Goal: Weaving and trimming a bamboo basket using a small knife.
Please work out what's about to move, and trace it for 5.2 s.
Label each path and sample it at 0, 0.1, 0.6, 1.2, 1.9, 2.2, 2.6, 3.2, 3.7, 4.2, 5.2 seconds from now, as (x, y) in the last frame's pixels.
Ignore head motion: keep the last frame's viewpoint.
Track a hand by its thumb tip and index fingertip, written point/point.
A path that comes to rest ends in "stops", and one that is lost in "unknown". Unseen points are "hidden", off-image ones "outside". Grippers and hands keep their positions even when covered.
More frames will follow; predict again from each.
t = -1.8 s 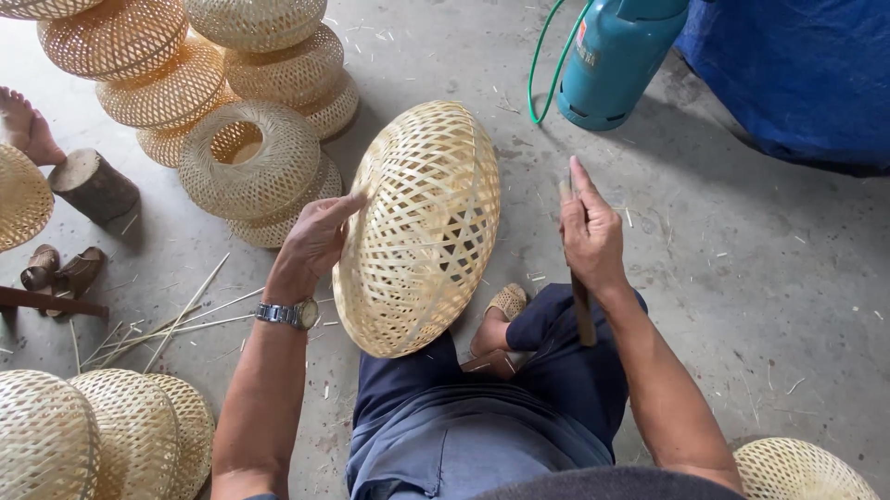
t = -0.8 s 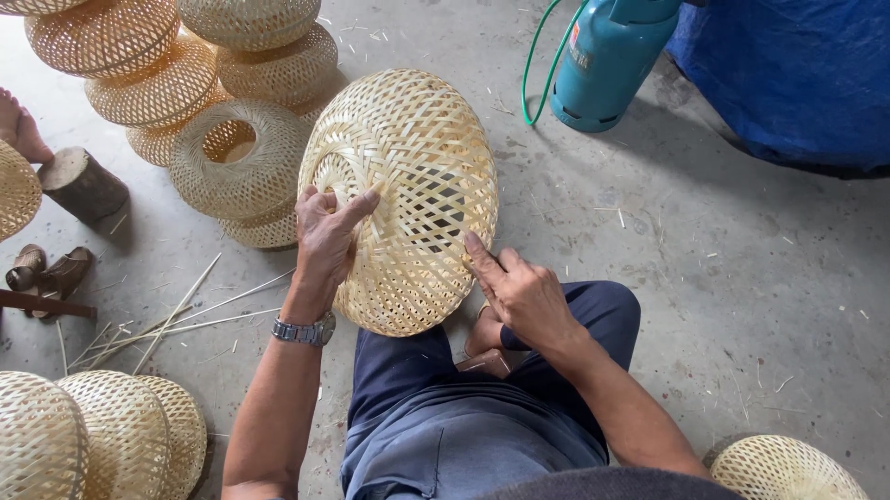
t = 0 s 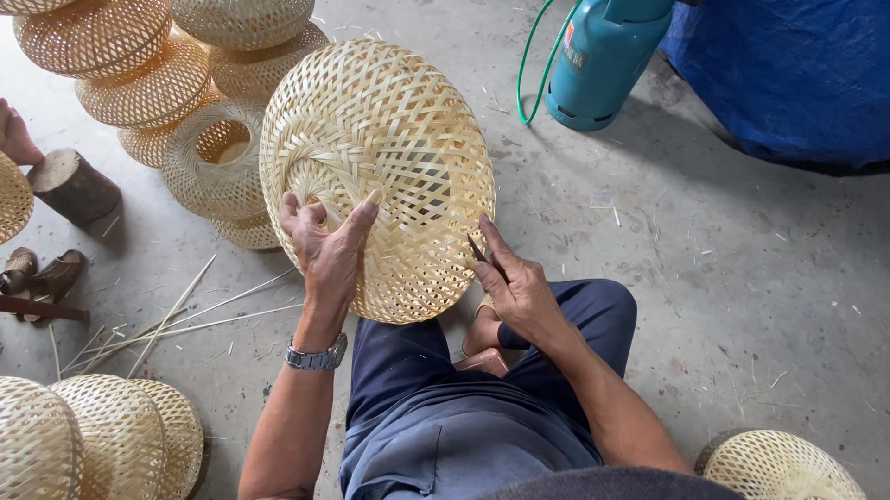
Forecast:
round woven bamboo basket: (378, 181) (381, 183) (386, 190) (396, 204) (396, 195) (392, 196) (399, 203) (409, 222) (416, 224) (423, 229) (422, 211)
knife with long wooden handle: (489, 267) (489, 265) (514, 301) (541, 340) (482, 261) (520, 240) (511, 269) (502, 272) (532, 270) (503, 282) (535, 300)
left hand: (370, 206)/(343, 203) (370, 206)/(341, 205) (370, 209)/(344, 211) (345, 204)/(351, 204) (370, 209)/(365, 206) (364, 210)/(353, 208) (370, 214)/(360, 217) (369, 225)/(372, 224) (368, 222)/(376, 235) (377, 221)/(386, 231) (369, 214)/(370, 239)
right hand: (475, 270)/(485, 214) (476, 269)/(480, 219) (477, 260)/(475, 222) (518, 259)/(532, 226) (471, 271)/(471, 220) (507, 242)/(513, 205) (474, 269)/(490, 238) (469, 279)/(476, 250) (503, 266)/(505, 232) (481, 294)/(473, 260) (489, 279)/(516, 230)

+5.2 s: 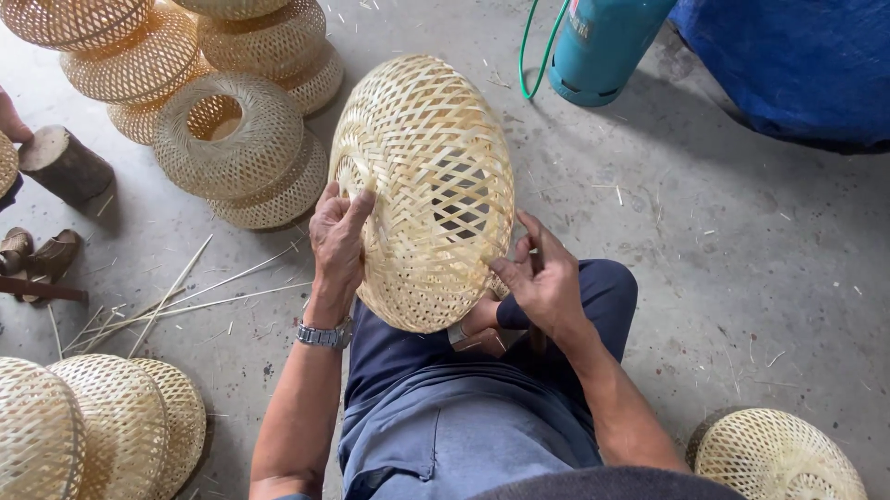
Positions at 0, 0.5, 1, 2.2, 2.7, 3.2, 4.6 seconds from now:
round woven bamboo basket: (421, 193) (426, 204) (429, 200) (406, 191) (424, 201) (394, 177) (387, 176)
knife with long wooden handle: (537, 285) (524, 278) (535, 281) (570, 289) (540, 266) (563, 293) (538, 342)
left hand: (367, 195)/(367, 221) (362, 198)/(377, 208) (363, 201)/(372, 217) (369, 205)/(352, 215) (387, 210)/(364, 210) (399, 205)/(347, 206) (329, 199)/(338, 201)
right hand: (490, 263)/(518, 213) (477, 287)/(480, 239) (505, 279)/(515, 238) (502, 257)/(494, 209) (519, 253)/(512, 217) (504, 264)/(487, 232) (537, 282)/(520, 285)

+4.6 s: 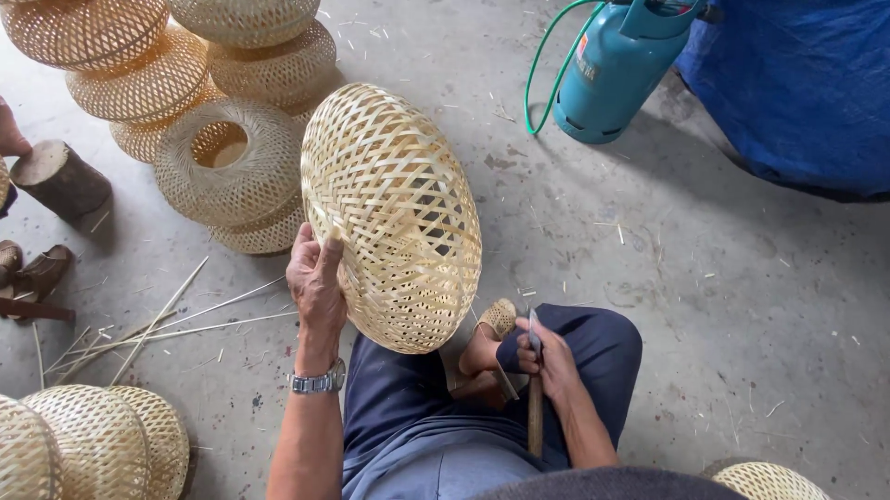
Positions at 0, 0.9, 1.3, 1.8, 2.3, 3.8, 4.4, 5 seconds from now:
round woven bamboo basket: (391, 218) (364, 215) (391, 235) (400, 237) (398, 238) (361, 212) (361, 214) (343, 213)
knife with long wooden handle: (535, 383) (567, 350) (536, 278) (491, 266) (489, 268) (490, 253) (487, 252) (526, 278)
left hand: (331, 241)/(340, 241) (339, 242)/(328, 250) (347, 236)/(344, 248) (368, 239)/(353, 245) (371, 242)/(355, 251) (393, 256)/(336, 254) (396, 256)/(341, 256) (402, 255)/(341, 261)
right hand: (536, 322)/(519, 323) (543, 294)/(554, 281) (531, 284)/(532, 238) (487, 276)/(485, 211) (480, 278)/(466, 244) (475, 259)/(491, 201) (471, 255)/(476, 209) (442, 284)/(429, 243)

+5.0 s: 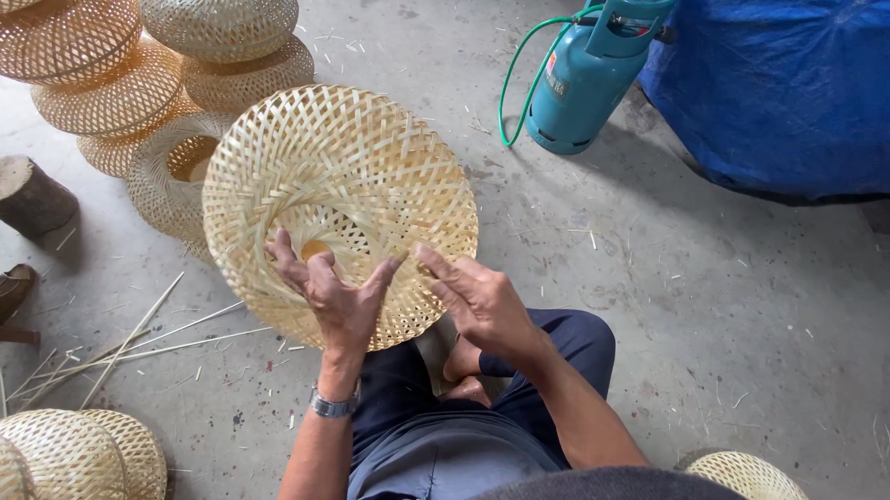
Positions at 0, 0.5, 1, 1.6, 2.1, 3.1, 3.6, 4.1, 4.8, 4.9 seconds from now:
round woven bamboo basket: (341, 217) (391, 226) (386, 221) (383, 225) (363, 209) (315, 188) (397, 238) (415, 245) stops
knife with long wooden handle: (519, 279) (557, 303) (487, 267) (487, 258) (484, 260) (534, 297) (560, 316) (592, 294) (603, 292) (604, 290)
left hand: (398, 259)/(338, 265) (372, 246)/(343, 243) (379, 252)/(338, 246) (391, 254)/(343, 248) (400, 258)/(339, 254) (412, 259)/(346, 254) (383, 260)/(352, 254) (394, 257)/(360, 239) (385, 251)/(361, 232) (385, 250)/(360, 230)
right hand: (439, 286)/(427, 245) (495, 277)/(501, 215) (477, 281)/(480, 219) (480, 268)/(473, 224) (472, 269)/(475, 217) (464, 273)/(461, 242) (504, 301)/(504, 240) (507, 305)/(478, 246) (516, 306)/(482, 256) (515, 307)/(478, 257)

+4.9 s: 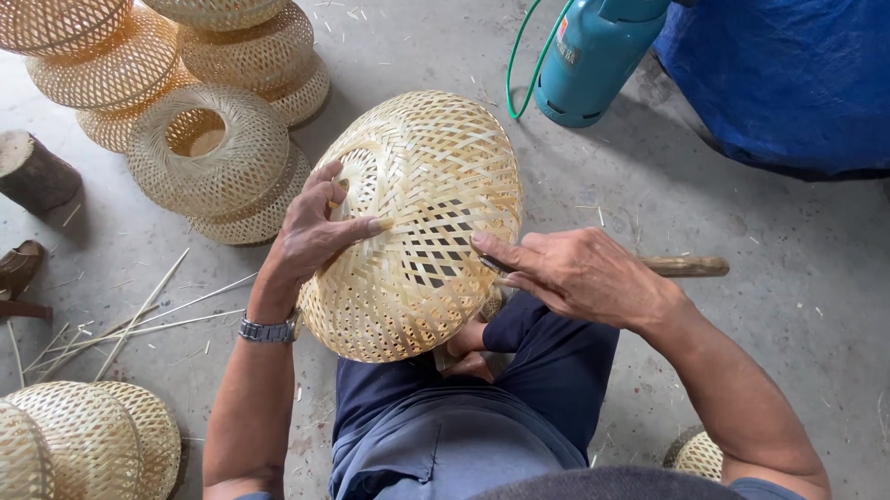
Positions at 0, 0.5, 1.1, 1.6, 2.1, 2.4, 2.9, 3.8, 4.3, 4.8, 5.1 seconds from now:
round woven bamboo basket: (410, 225) (406, 226) (398, 226) (417, 250) (398, 202) (396, 185) (394, 204) (321, 158) (283, 140) (334, 183) (340, 187)
knife with long wooden handle: (604, 264) (606, 264) (606, 268) (591, 292) (608, 299) (577, 289) (506, 284) (488, 271) (547, 295) (524, 319) (512, 332)
left hand: (378, 226)/(352, 207) (385, 231)/(354, 206) (388, 236)/(355, 197) (393, 256)/(376, 213) (399, 265)/(358, 212) (391, 252)/(344, 208) (367, 247)/(346, 233) (376, 261)/(309, 252) (392, 273)/(312, 261) (390, 262)/(328, 264) (404, 264)/(338, 262)
right hand: (512, 283)/(472, 232) (506, 287)/(463, 239) (512, 282)/(462, 255) (508, 321)/(454, 309) (516, 324)/(467, 306) (529, 251)/(518, 212) (495, 285)/(504, 229) (476, 274)/(489, 215) (479, 263)/(499, 205) (474, 255)/(473, 218) (481, 255)/(479, 227)

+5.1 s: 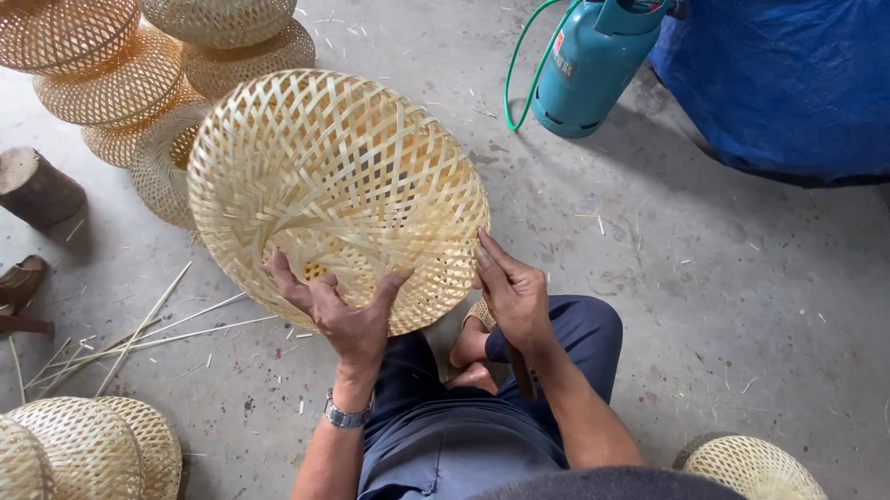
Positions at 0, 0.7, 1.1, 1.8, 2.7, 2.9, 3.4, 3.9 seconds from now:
round woven bamboo basket: (339, 201) (369, 211) (378, 217) (362, 205) (368, 228) (366, 226) (361, 216) (356, 213)
knife with long wooden handle: (512, 340) (498, 301) (489, 274) (541, 277) (561, 263) (563, 262) (554, 274) (563, 265)
left hand: (403, 275)/(339, 275) (360, 265)/(334, 265) (360, 263)/(339, 267) (387, 268)/(328, 261) (379, 258)/(331, 249) (382, 256)/(328, 241) (378, 246)/(331, 237) (383, 248)/(325, 230)
right hand: (480, 264)/(477, 237) (484, 290)/(479, 258) (476, 281)/(480, 226) (464, 278)/(443, 216) (476, 274)/(445, 223) (480, 274)/(438, 234) (480, 274)/(458, 230) (486, 266)/(439, 240)

